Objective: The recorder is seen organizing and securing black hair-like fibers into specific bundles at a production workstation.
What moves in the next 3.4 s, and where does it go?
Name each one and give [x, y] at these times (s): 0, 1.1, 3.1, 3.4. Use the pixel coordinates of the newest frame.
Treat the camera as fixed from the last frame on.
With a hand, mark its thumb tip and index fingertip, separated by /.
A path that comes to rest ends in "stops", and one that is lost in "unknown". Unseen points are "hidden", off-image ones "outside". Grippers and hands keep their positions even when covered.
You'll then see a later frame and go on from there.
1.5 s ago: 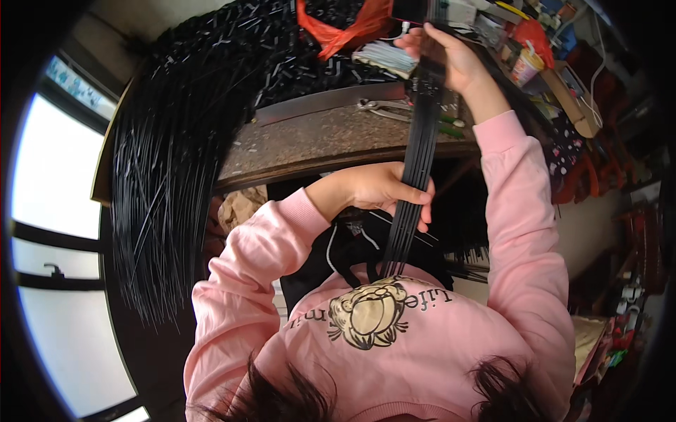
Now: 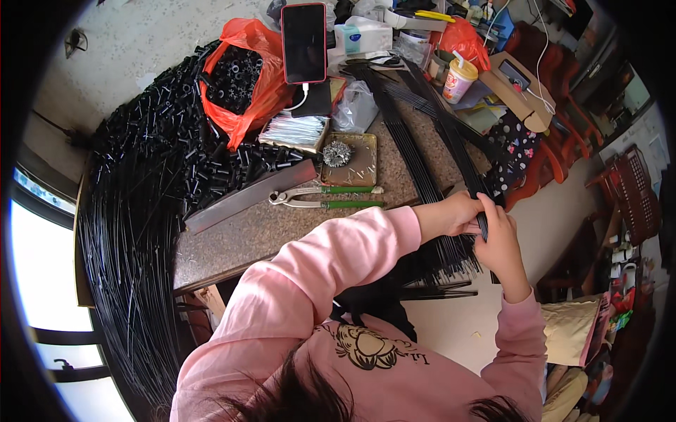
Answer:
thick bundle of black ribs: [454, 142] [453, 148] [466, 179] [468, 177]
left hand: [501, 211]/[505, 215] [472, 181]/[471, 187] [450, 176]/[471, 164] [452, 173]/[474, 159]
right hand: [491, 247]/[489, 203] [486, 215]/[481, 180] [478, 225]/[484, 189] [502, 219]/[514, 187]

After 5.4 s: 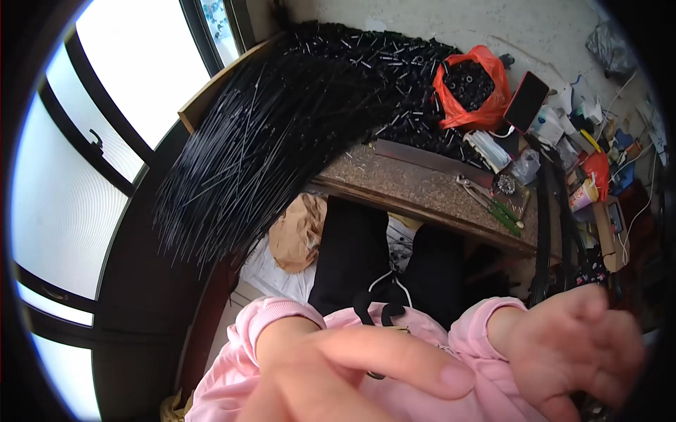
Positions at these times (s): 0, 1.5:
left hand: outside [85, 319]/[88, 278]

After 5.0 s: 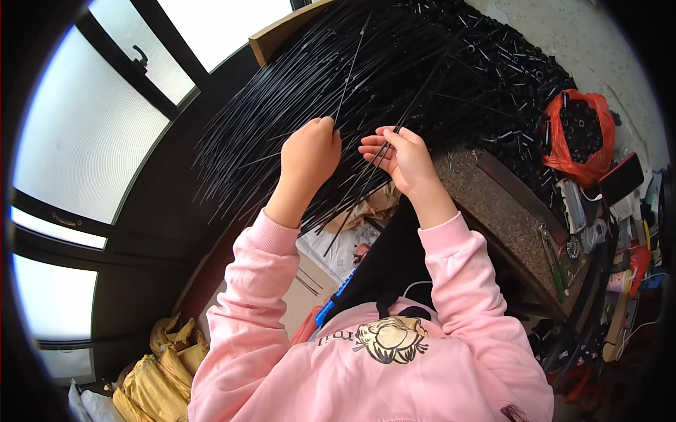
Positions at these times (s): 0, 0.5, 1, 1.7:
small bunch of thin black ribs: [395, 133] [400, 123] [473, 150] [662, 185]
left hand: [346, 140]/[336, 145] [360, 186]/[357, 174] [378, 153]/[372, 165] [342, 194]/[349, 201]
right hand: [397, 134]/[388, 136] [403, 127]/[395, 126] [486, 125]/[473, 125] unknown

